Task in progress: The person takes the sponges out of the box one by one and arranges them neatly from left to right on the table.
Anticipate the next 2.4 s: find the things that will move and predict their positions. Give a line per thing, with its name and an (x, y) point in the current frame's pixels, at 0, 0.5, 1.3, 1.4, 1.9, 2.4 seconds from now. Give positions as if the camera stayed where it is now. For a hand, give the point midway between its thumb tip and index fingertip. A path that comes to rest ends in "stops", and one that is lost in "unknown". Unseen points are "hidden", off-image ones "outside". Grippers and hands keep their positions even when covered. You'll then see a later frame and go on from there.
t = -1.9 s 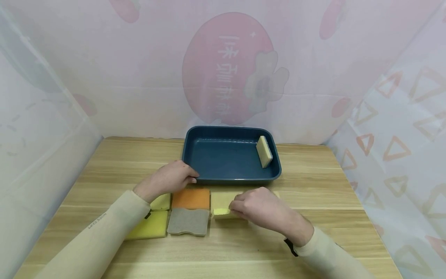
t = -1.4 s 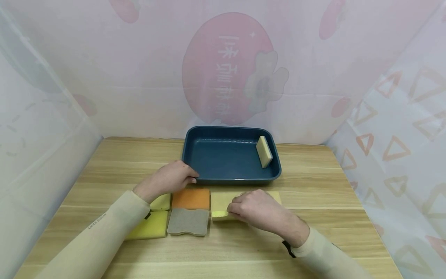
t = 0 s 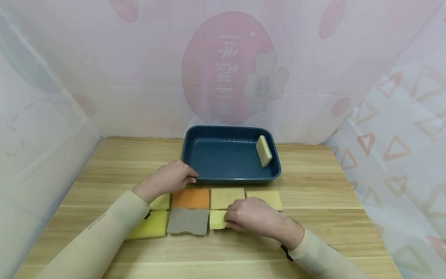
right hand: (221, 224) (221, 230) (221, 231) (222, 230) (222, 204) (229, 179)

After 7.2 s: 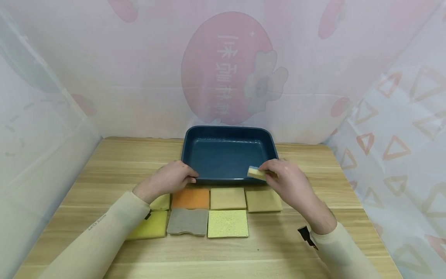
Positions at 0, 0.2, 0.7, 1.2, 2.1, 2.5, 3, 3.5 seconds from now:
blue and pale yellow sponge: (263, 174) (263, 181) (265, 199) (266, 215) stops
right hand: (257, 173) (257, 179) (258, 196) (260, 214) (259, 219) (258, 216) (256, 222) (255, 221)

